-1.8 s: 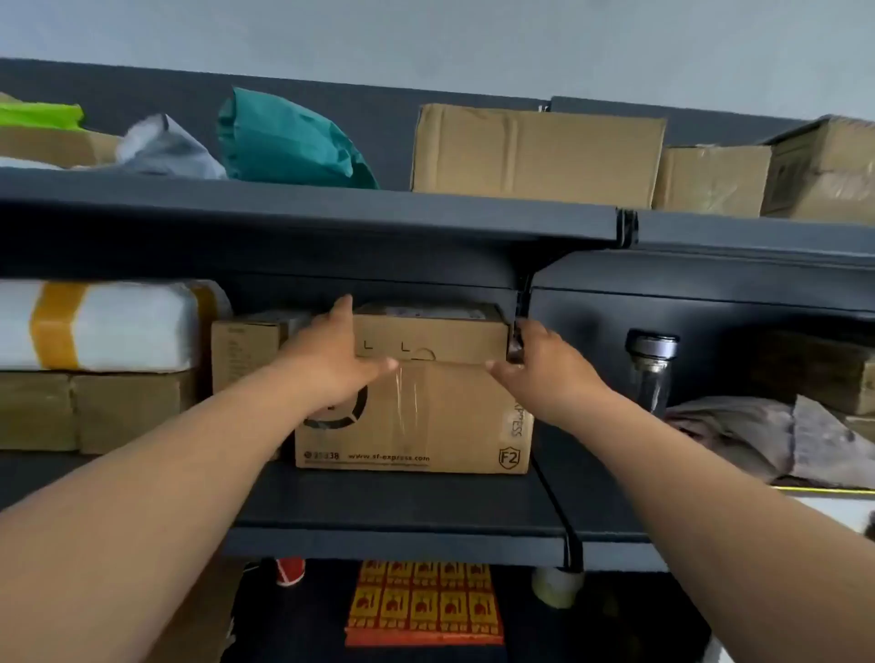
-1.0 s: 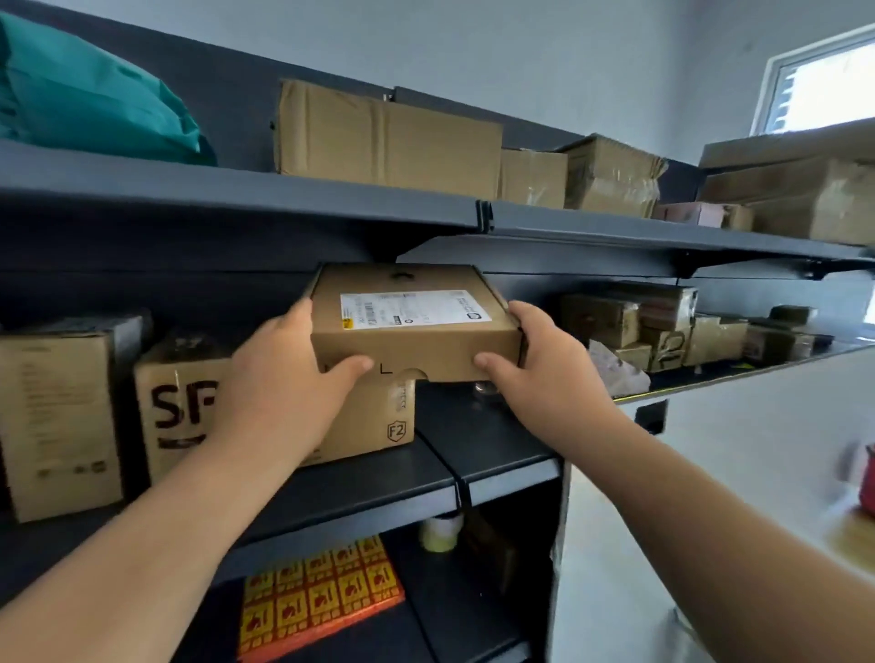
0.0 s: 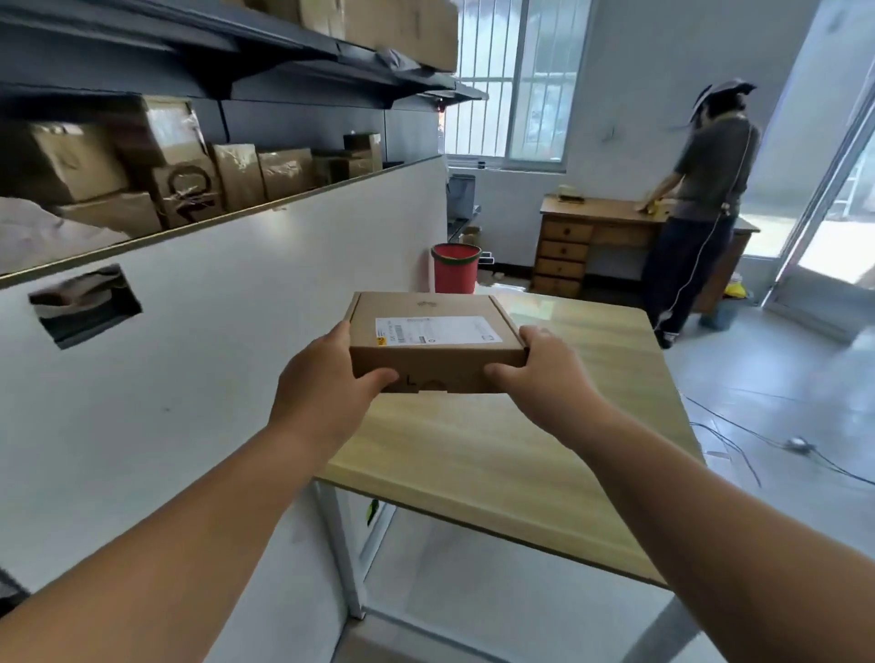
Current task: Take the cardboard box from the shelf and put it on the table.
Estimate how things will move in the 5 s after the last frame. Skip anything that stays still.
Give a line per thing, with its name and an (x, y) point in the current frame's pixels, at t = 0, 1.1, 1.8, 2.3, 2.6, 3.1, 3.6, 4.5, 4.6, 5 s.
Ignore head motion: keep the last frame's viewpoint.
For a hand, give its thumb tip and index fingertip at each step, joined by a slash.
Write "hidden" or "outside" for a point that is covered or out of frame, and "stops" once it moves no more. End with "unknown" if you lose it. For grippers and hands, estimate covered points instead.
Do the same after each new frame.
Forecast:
flat Huawei cardboard box: (435, 342) (445, 318) (453, 318) stops
left hand: (393, 367)/(368, 327) (429, 335)/(416, 323) (404, 321)/(390, 306) (292, 332)/(259, 295) (12, 460)/outside unknown
right hand: (487, 365)/(501, 345) (467, 329)/(474, 318) (435, 322)/(435, 305) (326, 321)/(316, 292) (112, 404)/(86, 341) unknown

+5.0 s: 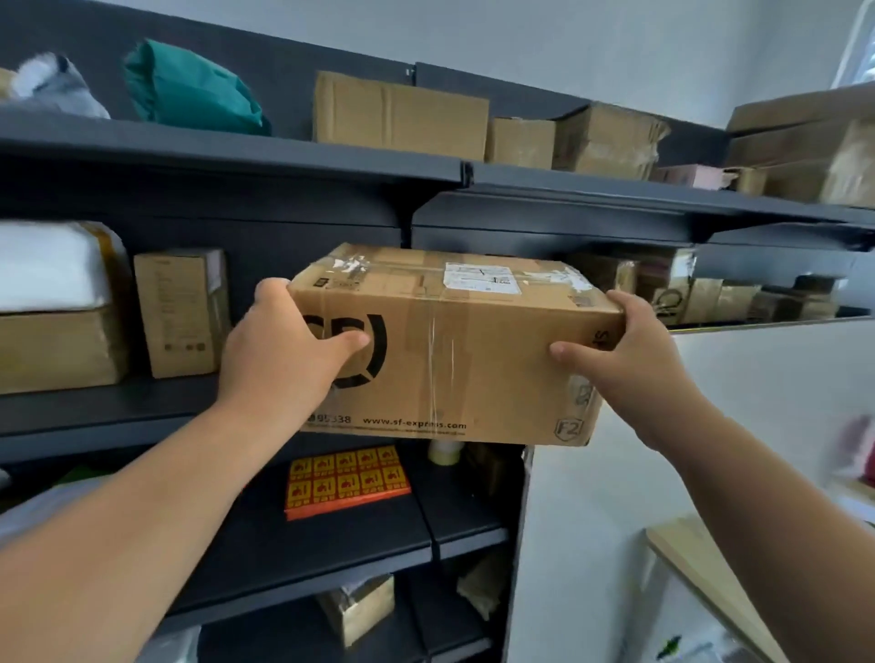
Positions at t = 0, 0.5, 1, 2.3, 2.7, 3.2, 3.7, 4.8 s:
large SF Express cardboard box: (448, 349) (808, 493) (866, 548) (820, 508) (823, 499) (819, 490) stops
left hand: (369, 328)/(308, 290) (711, 436)/(637, 382) (777, 496)/(725, 455) (829, 531)/(790, 512) (840, 524)/(776, 495) (758, 484)/(711, 438) (514, 509)/(457, 453) (182, 322)/(150, 294)
right hand: (552, 342)/(601, 283) outside outside outside outside (801, 471)/(794, 451) (565, 485)/(543, 445) (205, 264)/(225, 243)

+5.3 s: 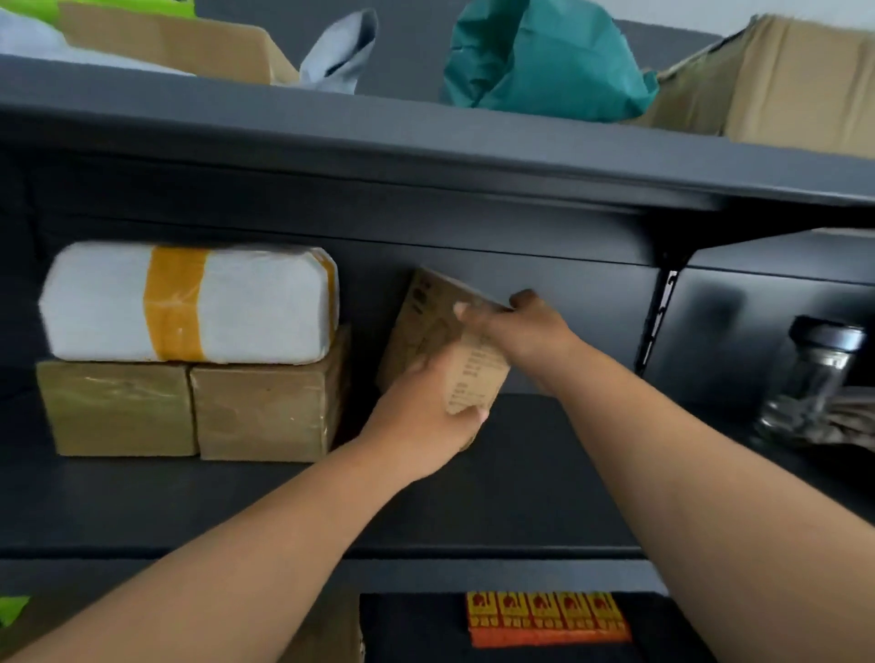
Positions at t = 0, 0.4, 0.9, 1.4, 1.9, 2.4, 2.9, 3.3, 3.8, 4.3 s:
small cardboard box with headphone drawing: (444, 349) (552, 380) outside hidden outside outside outside outside outside outside
left hand: (490, 407)/(481, 343) (500, 408)/(454, 388) outside/(792, 467) unknown
right hand: (460, 300)/(507, 303) (647, 384)/(655, 394) outside unknown

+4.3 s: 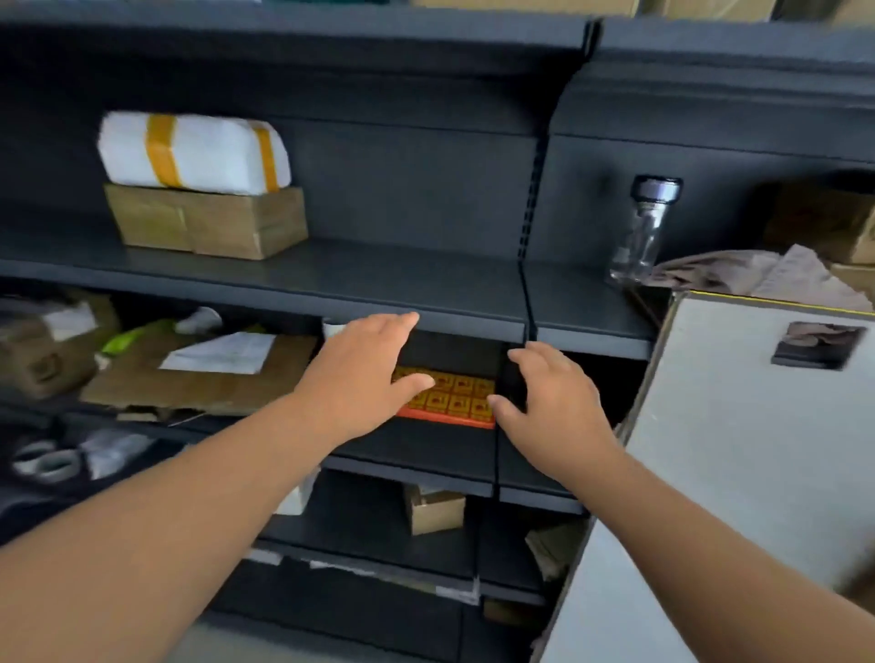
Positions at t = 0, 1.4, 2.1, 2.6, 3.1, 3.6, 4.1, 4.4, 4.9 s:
white foam parcel with orange tape: (191, 153) (184, 153) (249, 155) (409, 261) (755, 546) outside outside outside outside
left hand: (439, 372)/(420, 298) (151, 150)/(95, 115) (225, 167)/(196, 106) (368, 269)/(371, 177) (683, 498)/(680, 380) outside outside outside outside
right hand: (486, 392)/(509, 343) (214, 148)/(272, 138) (269, 167)/(320, 156) (439, 299)/(526, 292) outside outside outside outside outside

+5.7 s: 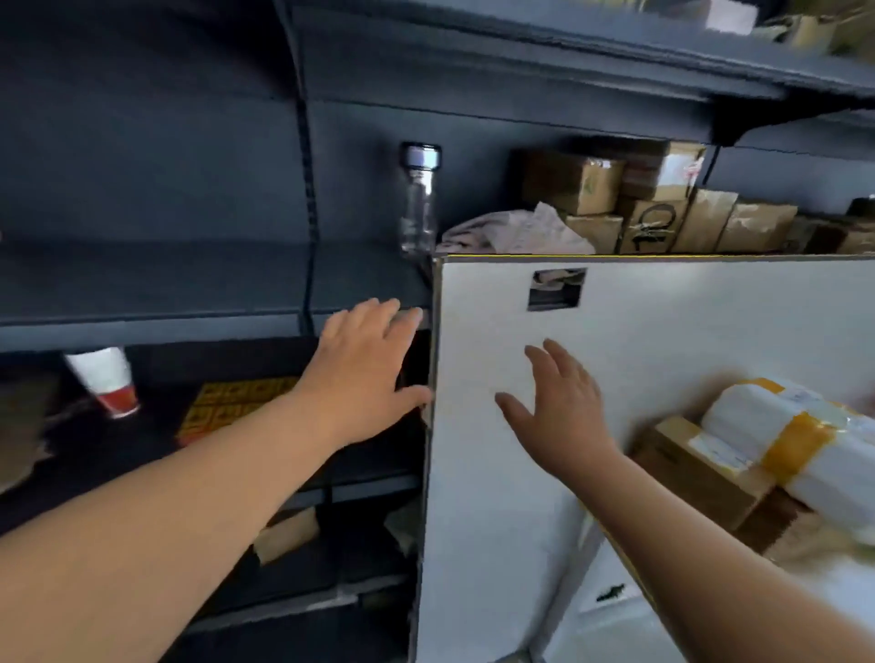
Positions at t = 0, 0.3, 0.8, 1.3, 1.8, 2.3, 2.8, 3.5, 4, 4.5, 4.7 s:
small taped brown box with label and handwriting: outside outside outside outside outside outside (151, 250) (642, 483) (727, 427) (736, 437) (741, 439)
left hand: (439, 381)/(420, 294) (86, 396)/(25, 276) outside outside outside outside (81, 335)/(71, 277) (571, 449)/(606, 433) (673, 371)/(694, 357) (700, 368)/(704, 354) (702, 376)/(691, 360)
right hand: (498, 387)/(529, 340) (199, 391)/(248, 320) outside outside outside outside (132, 362)/(177, 290) (697, 546)/(720, 555) (767, 461)/(867, 466) (807, 444)/(855, 454) (804, 444)/(848, 450)

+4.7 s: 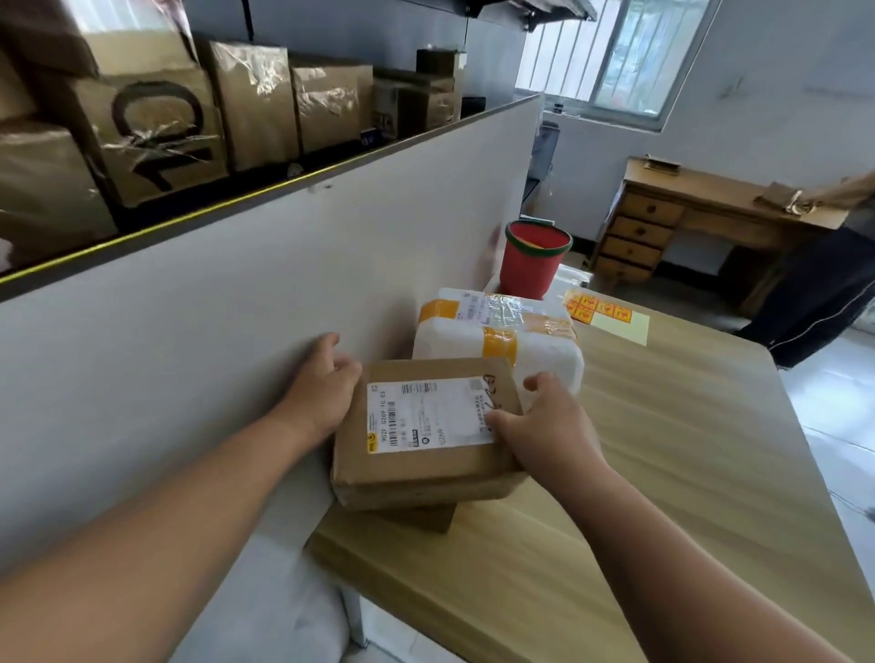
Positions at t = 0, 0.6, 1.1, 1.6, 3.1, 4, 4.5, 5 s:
small taped brown box with label and handwriting: (428, 431) (426, 400) (404, 416) stops
left hand: (356, 363)/(337, 334) (380, 368)/(354, 328) (333, 417)/(297, 328) unknown
right hand: (484, 410)/(516, 386) (482, 403)/(493, 414) (370, 430)/(384, 352) unknown

